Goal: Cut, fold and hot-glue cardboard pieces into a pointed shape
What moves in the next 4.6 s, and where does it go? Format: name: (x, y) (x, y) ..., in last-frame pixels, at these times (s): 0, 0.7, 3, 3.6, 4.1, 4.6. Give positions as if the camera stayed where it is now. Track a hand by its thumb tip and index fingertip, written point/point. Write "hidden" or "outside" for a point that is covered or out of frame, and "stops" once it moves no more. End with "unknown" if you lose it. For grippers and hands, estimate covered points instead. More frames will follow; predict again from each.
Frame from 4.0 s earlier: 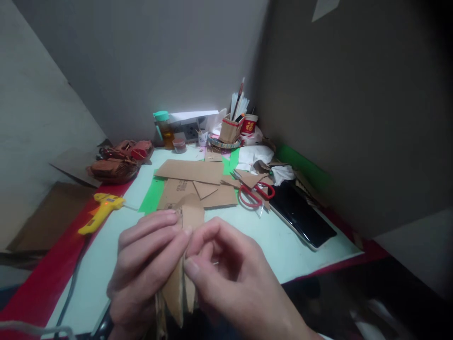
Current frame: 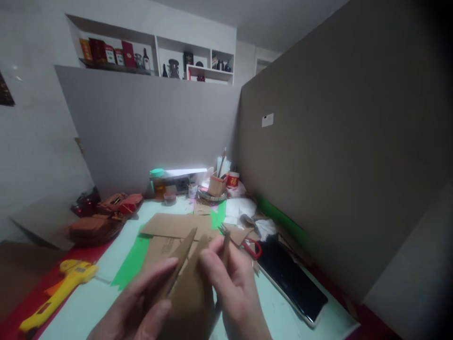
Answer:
folded pointed cardboard piece: (191, 288) (180, 312) (179, 299) (175, 308) (174, 303) (179, 291)
right hand: (201, 245)/(209, 272) (193, 285)/(188, 294) (195, 284)/(210, 317) (194, 291)/(208, 326) (190, 290)/(206, 325) (190, 278)/(207, 311)

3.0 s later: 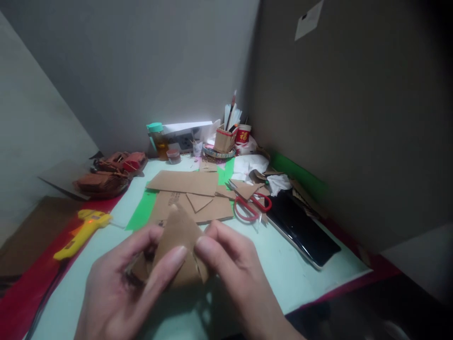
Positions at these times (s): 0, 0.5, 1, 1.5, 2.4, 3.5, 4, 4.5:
folded pointed cardboard piece: (177, 250) (173, 258) (170, 254) (176, 243) (173, 246) (160, 261) (154, 265) (148, 269)
right hand: (195, 236)/(214, 267) (194, 243)/(212, 273) (188, 242)/(209, 274) (189, 230)/(210, 262) (184, 257)/(189, 260) (170, 281)/(187, 280) unknown

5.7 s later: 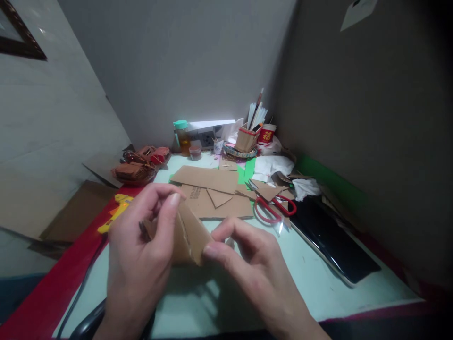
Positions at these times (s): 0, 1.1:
left hand: (180, 193)/(183, 205) (177, 203)/(183, 201)
right hand: (204, 243)/(213, 258) (194, 254)/(195, 260)

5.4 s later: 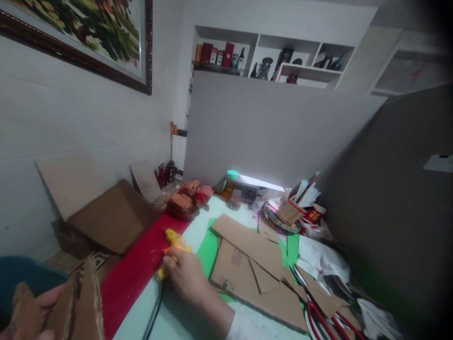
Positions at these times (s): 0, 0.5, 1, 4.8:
folded pointed cardboard piece: hidden hidden outside (264, 290)
yellow hot glue gun: (172, 247) (198, 248) (344, 294) hidden
right hand: (162, 257)/(165, 261) (195, 276)/(207, 264) (313, 330)/(287, 296) unknown

